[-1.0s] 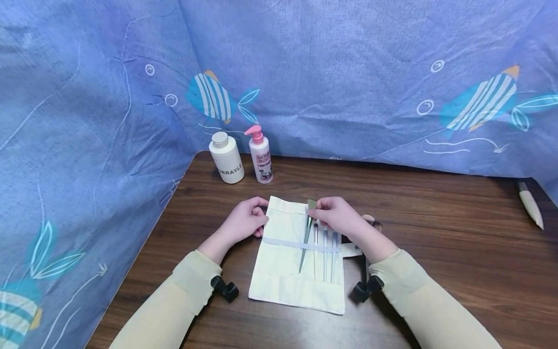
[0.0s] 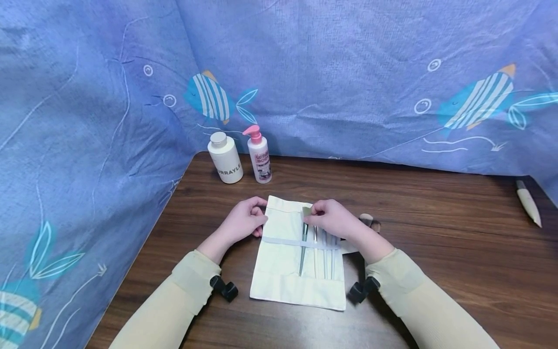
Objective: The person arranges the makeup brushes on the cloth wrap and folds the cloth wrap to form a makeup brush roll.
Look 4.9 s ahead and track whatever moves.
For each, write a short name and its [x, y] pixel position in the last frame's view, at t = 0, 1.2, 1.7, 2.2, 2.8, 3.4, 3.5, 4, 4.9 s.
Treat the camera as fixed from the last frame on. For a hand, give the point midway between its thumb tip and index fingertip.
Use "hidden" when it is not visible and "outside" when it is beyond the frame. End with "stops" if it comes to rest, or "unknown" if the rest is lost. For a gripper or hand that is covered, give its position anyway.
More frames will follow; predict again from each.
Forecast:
right hand: [311, 222] [305, 221] [315, 210] [329, 210] [369, 219] [374, 222] [374, 222] [380, 228] [383, 237]

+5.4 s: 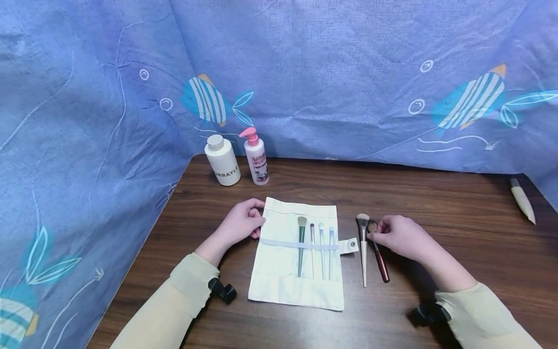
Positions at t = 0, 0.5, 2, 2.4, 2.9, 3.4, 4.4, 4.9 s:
red-handled makeup brush: [378, 252] [389, 250] [386, 240] [386, 238] [384, 238] [383, 237] [380, 237] [379, 236]
right hand: [376, 239] [380, 239] [381, 228] [379, 225] [379, 225] [378, 224] stops

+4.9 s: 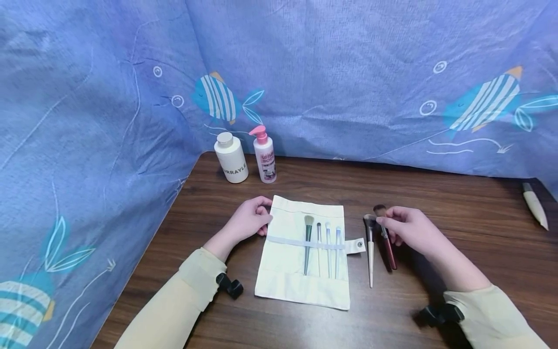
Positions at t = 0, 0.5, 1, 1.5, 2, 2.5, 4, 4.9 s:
red-handled makeup brush: [386, 237] [382, 227] [368, 222] [362, 220] [350, 218] [343, 217] [315, 218] [306, 213]
right hand: [382, 222] [379, 212] [368, 209] [360, 206] [351, 203] [346, 203] [318, 204] [312, 200]

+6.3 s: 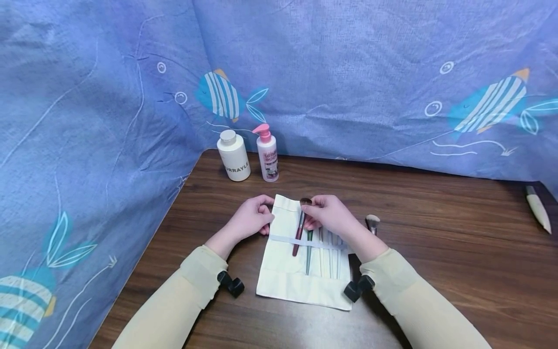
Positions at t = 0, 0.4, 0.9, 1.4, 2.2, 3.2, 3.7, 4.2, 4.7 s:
red-handled makeup brush: [300, 227] [297, 236] [295, 241] stops
right hand: [303, 212] [304, 221] [303, 223] [302, 224] [302, 222] [331, 217] [343, 219] [360, 221] [370, 223]

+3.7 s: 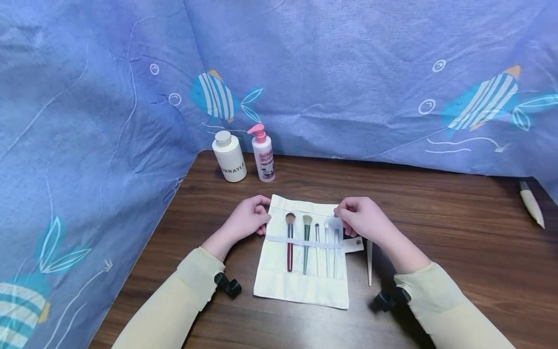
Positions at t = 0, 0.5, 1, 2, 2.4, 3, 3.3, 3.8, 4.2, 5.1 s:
cream-handled makeup brush: [370, 250] [370, 250] [370, 250] [370, 250] [368, 250] [380, 250] [378, 246] [376, 240] [372, 235] [363, 227]
right hand: [340, 218] [356, 219] [366, 222] [373, 227] [371, 232] [373, 233] [371, 228] [369, 218] [365, 213] [358, 206]

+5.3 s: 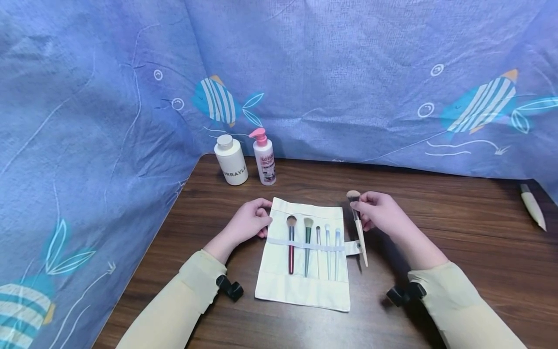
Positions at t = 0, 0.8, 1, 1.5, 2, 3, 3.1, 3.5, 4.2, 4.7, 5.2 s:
cream-handled makeup brush: [360, 229] [343, 228] [340, 227] [331, 223] [325, 224] [309, 220] [308, 220] [302, 219] [294, 214] stops
right hand: [356, 208] [343, 207] [339, 206] [331, 202] [326, 203] [311, 200] [310, 200] [304, 200] [303, 195] [304, 191] [300, 197]

